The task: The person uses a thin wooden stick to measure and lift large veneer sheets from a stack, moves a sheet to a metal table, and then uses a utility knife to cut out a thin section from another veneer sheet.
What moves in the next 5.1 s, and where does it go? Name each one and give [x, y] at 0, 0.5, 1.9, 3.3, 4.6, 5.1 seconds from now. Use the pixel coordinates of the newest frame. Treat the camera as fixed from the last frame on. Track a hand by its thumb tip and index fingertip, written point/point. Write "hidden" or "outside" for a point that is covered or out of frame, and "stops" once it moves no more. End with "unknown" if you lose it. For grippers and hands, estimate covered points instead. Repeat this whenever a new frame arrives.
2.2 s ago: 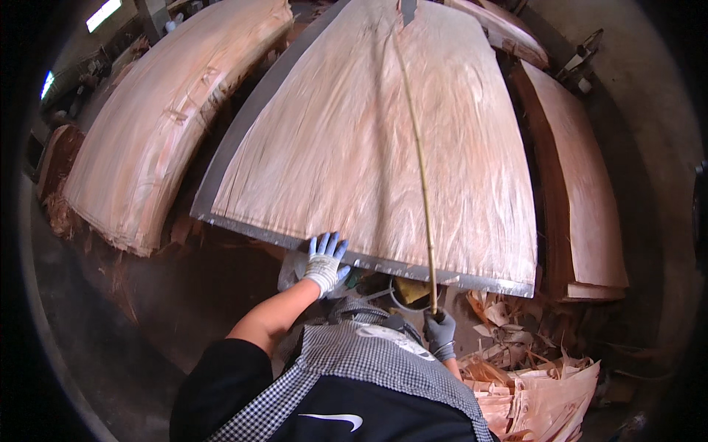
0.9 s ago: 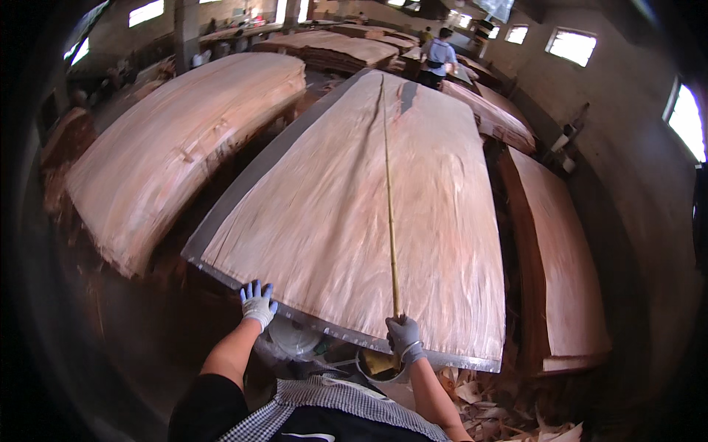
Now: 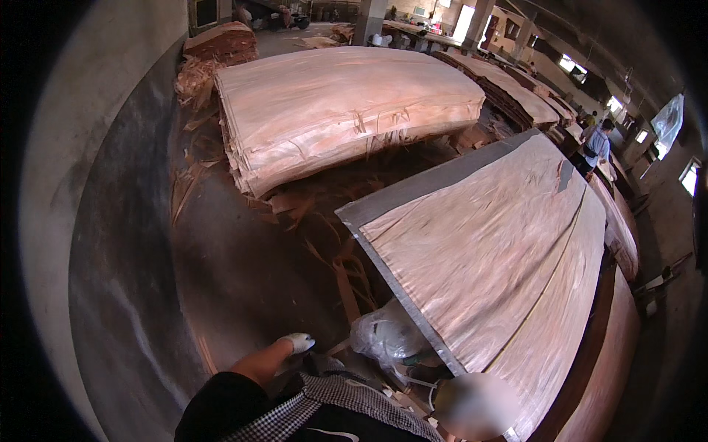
thin bamboo stick: [553, 271] [539, 261] [306, 99] [280, 72] [266, 68] [249, 38]
black utility knife: hidden hidden hidden [242, 123] [234, 99] [239, 53]
wide veneer sheet: [348, 91] [348, 91] [348, 91] [348, 91] [254, 71] [237, 50]
left hand: [313, 341]/[309, 338] [254, 336]/[252, 332] [200, 270]/[202, 274] [175, 142]/[175, 145] [202, 103]/[204, 105] [224, 88]/[231, 81]
right hand: [465, 382]/[465, 384] [450, 348]/[449, 352] [284, 145]/[281, 151] [250, 112]/[253, 112] [244, 90]/[245, 92] [249, 38]/[247, 41]

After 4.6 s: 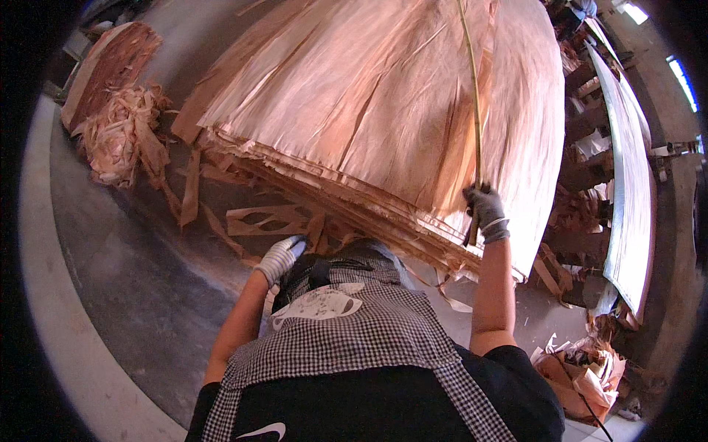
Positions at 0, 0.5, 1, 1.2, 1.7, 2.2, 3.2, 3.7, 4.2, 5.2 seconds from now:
thin bamboo stick: [477, 99] [535, 59] [519, 70] [525, 74] [534, 67] [497, 53] [445, 46] [322, 27] [227, 27] hidden
black utility knife: [472, 227] [524, 137] [520, 197] [521, 200] [534, 183] [497, 210] [425, 237] [294, 200] [225, 152] hidden
wide veneer sheet: [393, 88] [421, 74] [419, 71] [431, 73] [439, 18] [407, 63] [414, 48] stops
left hand: [303, 245]/[302, 239] [394, 202]/[388, 165] [377, 172]/[370, 164] [368, 128]/[364, 128] outside [387, 105]/[379, 100] [282, 211]/[282, 204] [218, 266]/[220, 261] [191, 225]/[195, 222] [155, 141]/[159, 141]
right hand: [468, 186]/[469, 188] [559, 78]/[546, 83] [541, 147]/[531, 141] [541, 150]/[532, 146] [564, 135]/[552, 120] [519, 164]/[507, 158] [427, 192]/[429, 197] [303, 149]/[306, 157] [231, 109]/[232, 117] [229, 95]/[234, 98]

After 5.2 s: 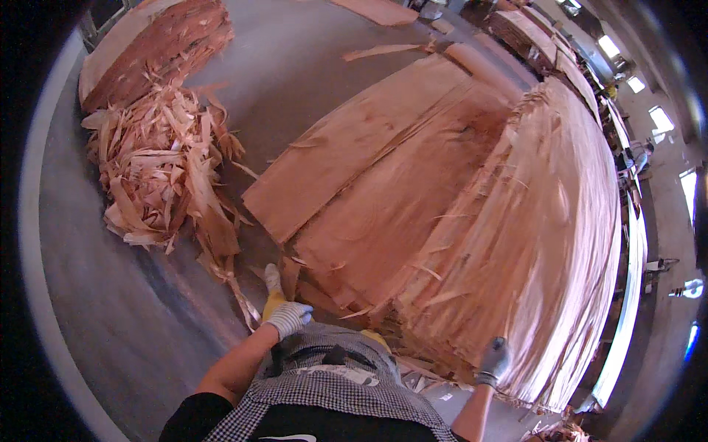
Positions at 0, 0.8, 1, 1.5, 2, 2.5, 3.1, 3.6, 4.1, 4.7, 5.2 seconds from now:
black utility knife: hidden [297, 256] [293, 258] [305, 265] [282, 229] [303, 237] [312, 240] [309, 257] [315, 282] [289, 273] [291, 257]
long narrow veneer sheet: [360, 138] [360, 138] [360, 138] [310, 180] [303, 176] [315, 158] [314, 164] [321, 150] [338, 138] [318, 147] [302, 168]
left hand: [308, 314]/[308, 309] [251, 294]/[248, 283] [247, 288]/[246, 277] [249, 287]/[248, 275] [250, 289]/[249, 279] [250, 297]/[247, 289] [257, 203]/[252, 200] [265, 204]/[263, 206] [266, 189]/[263, 189] [250, 161]/[253, 164] [232, 189]/[239, 187]
right hand: [497, 342]/[496, 343] [294, 244]/[294, 246] [293, 241]/[293, 244] [299, 247]/[300, 251] [283, 213]/[285, 217] [299, 218]/[303, 221] [306, 223]/[312, 228] [305, 254]/[307, 260] [311, 278]/[317, 281] [296, 241]/[292, 251] [282, 249]/[291, 257]

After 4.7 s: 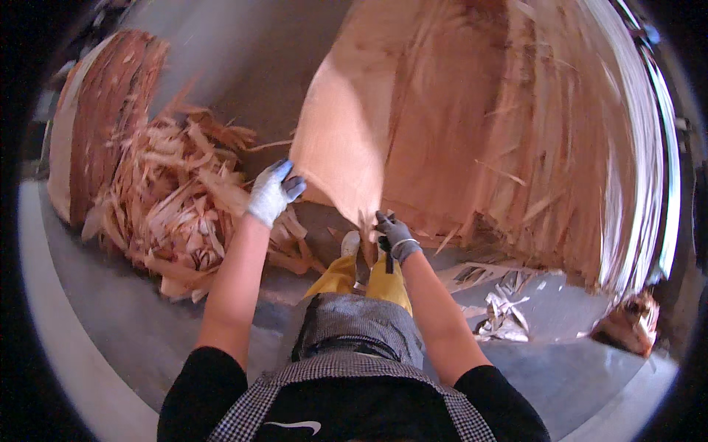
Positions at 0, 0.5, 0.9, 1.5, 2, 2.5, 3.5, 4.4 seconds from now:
black utility knife: [387, 249] [387, 236] [443, 280] hidden hidden hidden hidden hidden
long narrow veneer sheet: [354, 99] [353, 137] [422, 212] [591, 287] [607, 334] [619, 330] [671, 270] [679, 228]
left hand: [285, 162]/[289, 162] [287, 210]/[291, 200] [393, 268]/[398, 272] [528, 199]/[543, 207] [548, 304]/[554, 296] [622, 291]/[626, 279] unknown
right hand: [378, 212]/[377, 222] [375, 234]/[385, 235] [441, 282]/[443, 278] outside [617, 425]/[620, 422] [635, 356]/[637, 353] [645, 324]/[646, 322] [673, 273]/[674, 271]

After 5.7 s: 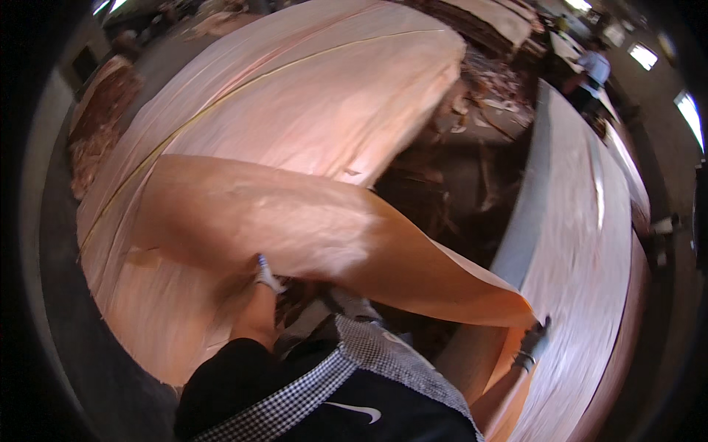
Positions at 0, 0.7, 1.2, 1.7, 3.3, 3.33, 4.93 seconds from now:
long narrow veneer sheet: [321, 232] [411, 132] [510, 124] [596, 134] [532, 236] [533, 245] [520, 261]
left hand: [262, 253]/[281, 257] [414, 128]/[417, 129] [507, 108]/[508, 112] [597, 94]/[597, 99] [516, 209]/[506, 213] [513, 209]/[502, 212] [515, 191]/[505, 198]
right hand: [540, 326]/[553, 316] [563, 344]/[564, 347] [585, 372]/[580, 379] [586, 283]/[579, 291] [441, 376]/[440, 377] [438, 372]/[439, 371] [437, 352]/[436, 350]

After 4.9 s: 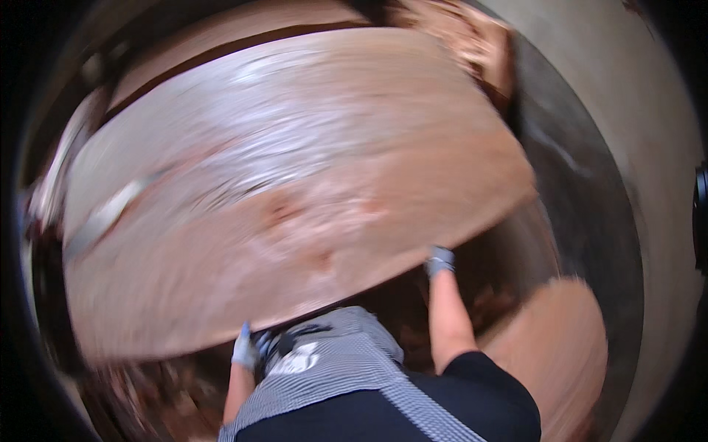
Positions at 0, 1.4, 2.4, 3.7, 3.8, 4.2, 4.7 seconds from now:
black utility knife: hidden [123, 288] [121, 312] [220, 297] [218, 298] [227, 288] [140, 310]
long narrow veneer sheet: [304, 254] [111, 311] [96, 311] [259, 261] stops
left hand: [247, 321]/[256, 321] [107, 336]/[110, 334] [86, 328]/[82, 325] [199, 317]/[189, 306] [195, 318]/[186, 307] [173, 310]/[160, 301] [163, 308]/[156, 304]
right hand: [434, 245]/[431, 246] [124, 292]/[127, 291] [120, 312]/[120, 308] [229, 294]/[229, 290] [227, 295]/[228, 290] [231, 291]/[232, 284] [144, 305]/[145, 301]

